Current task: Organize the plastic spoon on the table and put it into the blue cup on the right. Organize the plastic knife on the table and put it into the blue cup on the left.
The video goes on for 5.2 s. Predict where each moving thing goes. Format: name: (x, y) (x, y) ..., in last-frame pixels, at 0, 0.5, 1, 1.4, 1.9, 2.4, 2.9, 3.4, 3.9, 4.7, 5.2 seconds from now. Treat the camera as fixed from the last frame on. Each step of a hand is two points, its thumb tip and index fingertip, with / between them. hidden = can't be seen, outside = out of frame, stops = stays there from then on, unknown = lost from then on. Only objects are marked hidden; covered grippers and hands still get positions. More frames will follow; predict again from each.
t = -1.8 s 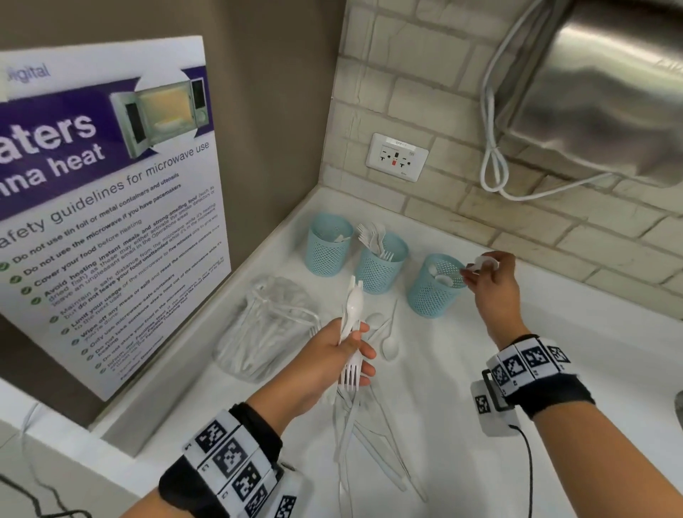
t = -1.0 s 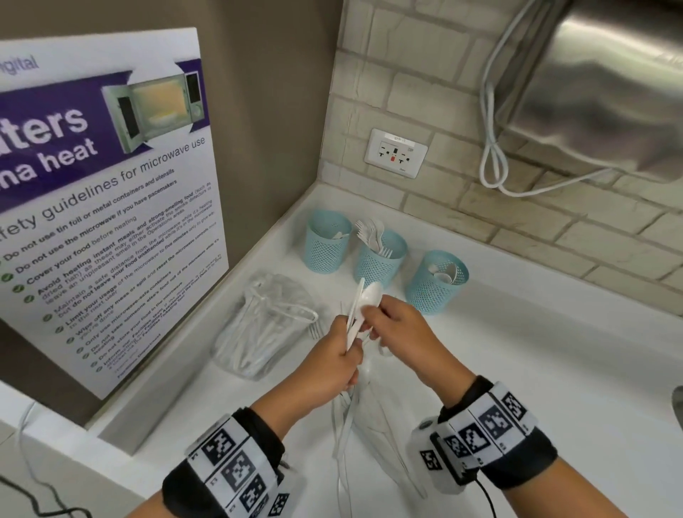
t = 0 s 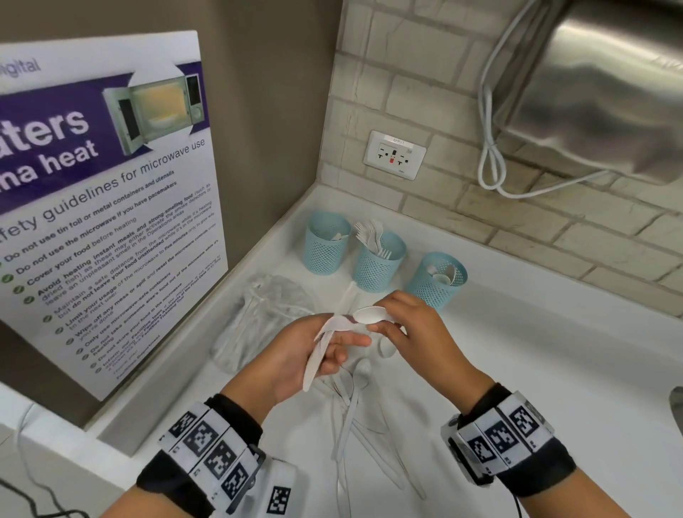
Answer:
white plastic spoon: (366, 317) (429, 265) (408, 241) (394, 283) (411, 211) (404, 219) (465, 251) (432, 263) stops
white plastic fork: (341, 326) (402, 273) (389, 249) hidden hidden hidden hidden hidden hidden hidden hidden
white plastic knife: (324, 342) (336, 307) (333, 311) (353, 296) (357, 219) hidden hidden hidden hidden hidden hidden
bunch of white plastic knives: (365, 436) (365, 436) (365, 436) (365, 436) (365, 436) (365, 436) (365, 436) (365, 436) (346, 407) (356, 374) (380, 366)
left hand: (345, 321)/(364, 325) (338, 312)/(351, 306) (308, 286)/(355, 316) (347, 325)/(361, 323) (335, 312)/(341, 305) (342, 321)/(348, 314) (346, 331)/(352, 324) (329, 336)/(338, 331) (317, 333)/(328, 331) (318, 337)/(328, 335) (324, 342)/(334, 343)
right hand: (369, 322)/(366, 313) (410, 265)/(416, 271) (397, 241)/(400, 243) (355, 263)/(361, 283) (396, 199)/(384, 204) (406, 203)/(394, 206) (483, 233)/(474, 230) (378, 317)/(384, 306) (329, 431)/(354, 367) (370, 393)/(368, 354) (383, 372)/(384, 341)

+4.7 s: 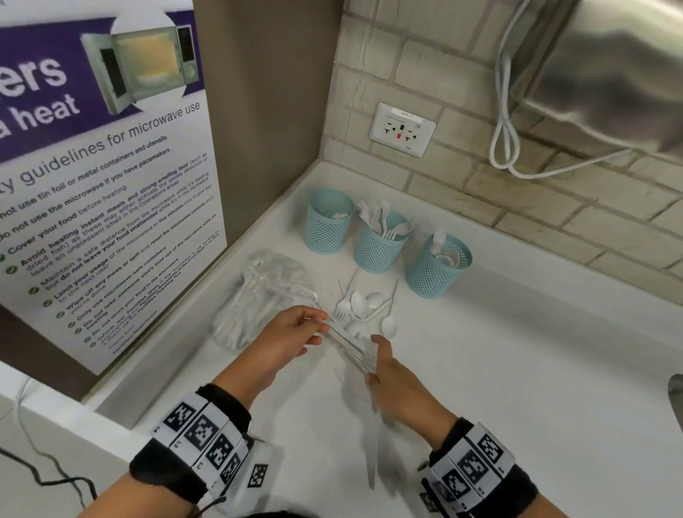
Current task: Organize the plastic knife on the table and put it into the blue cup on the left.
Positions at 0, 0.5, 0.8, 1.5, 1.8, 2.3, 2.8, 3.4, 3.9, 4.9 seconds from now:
bunch of white plastic knives: (357, 355) (383, 348) (371, 334) (329, 304) (328, 305) (328, 302) (329, 326) (381, 267) (365, 283) (403, 262)
white plastic spoon: hidden hidden (370, 318) (336, 302) (338, 298) (336, 297) (349, 314) (335, 316) (345, 309) (328, 297)
left hand: (319, 316)/(329, 315) (325, 322)/(334, 323) (379, 333)/(381, 336) (338, 293)/(348, 304) (338, 296)/(348, 308) (339, 293)/(351, 301) (351, 305)/(364, 313) (336, 318)/(356, 312) (353, 326)/(362, 281) (346, 326)/(338, 276)
right hand: (370, 373)/(369, 334) (384, 353)/(385, 322) (371, 339)/(381, 308) (413, 294)/(392, 294) (456, 282)/(439, 275) (391, 318)/(396, 311) (383, 298)/(371, 267) (399, 295)/(399, 314) (344, 310)/(344, 300) (386, 259)/(375, 266)

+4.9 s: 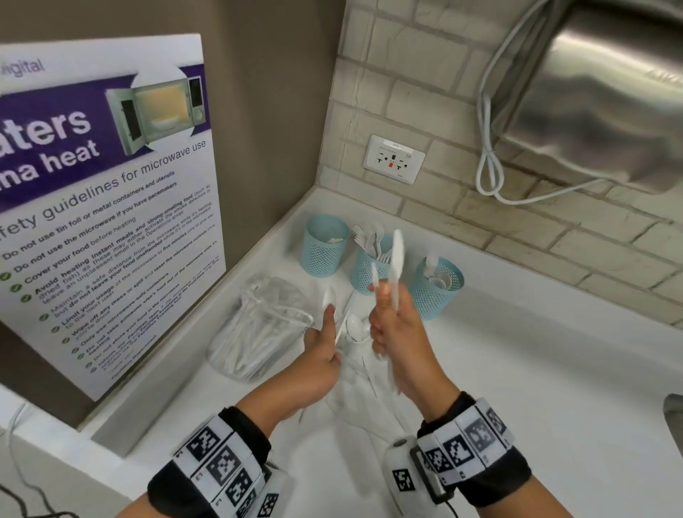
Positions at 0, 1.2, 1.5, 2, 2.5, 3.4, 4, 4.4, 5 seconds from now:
bunch of white plastic knives: (395, 286) (392, 297) (373, 285) (403, 241) (355, 215) (334, 237) stops
white plastic spoon: (324, 320) (342, 329) (336, 328) (322, 319) (326, 313) (366, 313) (472, 273) (466, 277) (455, 285)
pair of white plastic spoons: hidden hidden hidden hidden hidden hidden (358, 327) (358, 327) (359, 349)
left hand: (342, 348)/(334, 300) (347, 356)/(364, 321) (342, 358)/(359, 320) (328, 354)/(343, 313) (321, 352)/(351, 332) (346, 337)/(355, 333) (341, 342)/(354, 338) (334, 339)/(344, 337) (317, 338)/(328, 333)
right hand: (379, 283)/(369, 290) (377, 290)/(368, 303) (358, 294)/(346, 298) (367, 245)/(363, 246) (341, 217)/(336, 219) (370, 292)/(374, 302) (484, 262)/(479, 255) (419, 280)/(409, 273) (330, 374)/(335, 320)

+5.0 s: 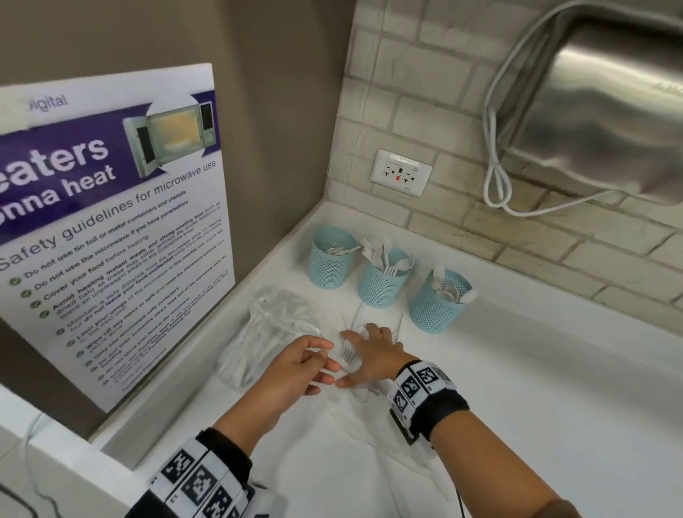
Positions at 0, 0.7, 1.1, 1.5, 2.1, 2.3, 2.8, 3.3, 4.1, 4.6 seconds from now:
bunch of white plastic forks: (350, 344) (358, 353) (378, 347) (371, 347) (387, 348) (387, 338) (389, 315) (374, 312) (389, 301) (423, 288)
pair of white plastic spoons: (365, 364) (367, 388) (372, 406) (352, 384) (306, 327) (316, 348) (325, 335) (334, 376) (341, 372) (305, 332)
left hand: (323, 352)/(335, 346) (324, 354)/(335, 349) (361, 399)/(355, 331) (379, 371)/(394, 325) (304, 297)/(324, 323) (325, 311)/(339, 330) (332, 327)/(349, 326) (354, 342)/(370, 361) (335, 318)/(368, 348) (334, 325)/(343, 313)
right hand: (337, 388)/(342, 332) (354, 364)/(362, 370) (364, 339)/(369, 350) (356, 331)/(344, 336) (373, 339)/(369, 339) (368, 340)/(363, 329) (380, 326)/(371, 325) (360, 322)/(357, 334) (358, 319)/(359, 318) (400, 298)/(399, 282)

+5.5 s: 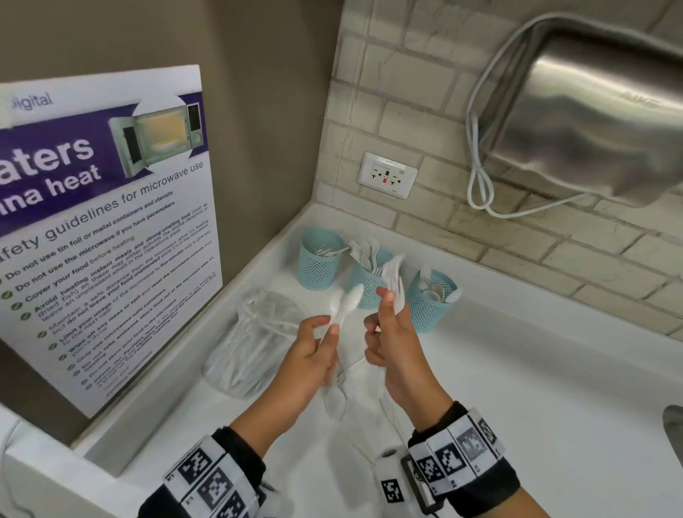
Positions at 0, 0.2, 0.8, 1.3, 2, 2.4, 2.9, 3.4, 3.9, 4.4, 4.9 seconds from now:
bunch of white plastic forks: (395, 294) (395, 305) (373, 314) (371, 304) (416, 246) (403, 257) (375, 258) (375, 258) hidden hidden hidden
pair of white plastic spoons: (336, 326) (332, 326) (321, 323) (328, 318) (309, 315) (316, 323) (323, 325) (326, 325) (341, 329) (462, 262) (434, 288)
left hand: (337, 325)/(336, 321) (354, 332)/(346, 352) (348, 336)/(343, 341) (347, 334)/(342, 345) (327, 322)/(325, 344) (331, 327)/(329, 349) (325, 331)/(342, 334) (325, 336)/(342, 326) (341, 336)/(356, 339) (348, 354)/(354, 359) (337, 352)/(344, 357)
right hand: (387, 289)/(375, 288) (396, 284)/(383, 291) (346, 299)/(336, 329) (353, 302)/(340, 315) (420, 238)/(417, 235) (397, 257)/(407, 244) (394, 244)/(406, 222) (397, 248)/(391, 241) (336, 312)/(334, 308) (488, 246)/(480, 245) (466, 272)/(460, 263)

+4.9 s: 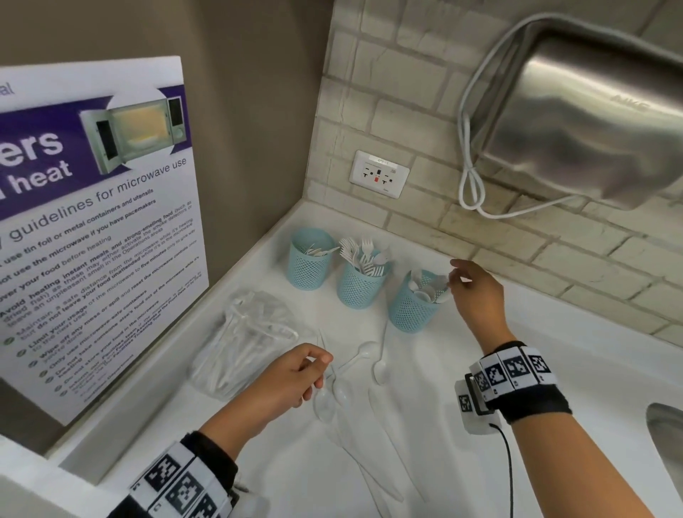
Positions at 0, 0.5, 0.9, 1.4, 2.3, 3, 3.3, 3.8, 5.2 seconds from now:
bunch of white plastic knives: (374, 459) (374, 459) (361, 453) (346, 446) (326, 387) (334, 360) (330, 369) (336, 356) (308, 249)
left hand: (327, 354)/(334, 359) (316, 358)/(321, 363) (308, 364)/(318, 363) (306, 364)/(316, 363) (336, 375)/(345, 374) (332, 352)/(348, 360) (323, 351)/(339, 363) (331, 343)/(343, 354) (307, 351)/(317, 353)
right hand: (457, 273)/(451, 263) (360, 397)/(382, 378) (341, 455)/(359, 389) (350, 455)/(360, 455) (346, 340)/(330, 345) (367, 321)/(364, 309) (359, 330)/(357, 328) (344, 332)/(337, 333) (387, 357)/(369, 348)

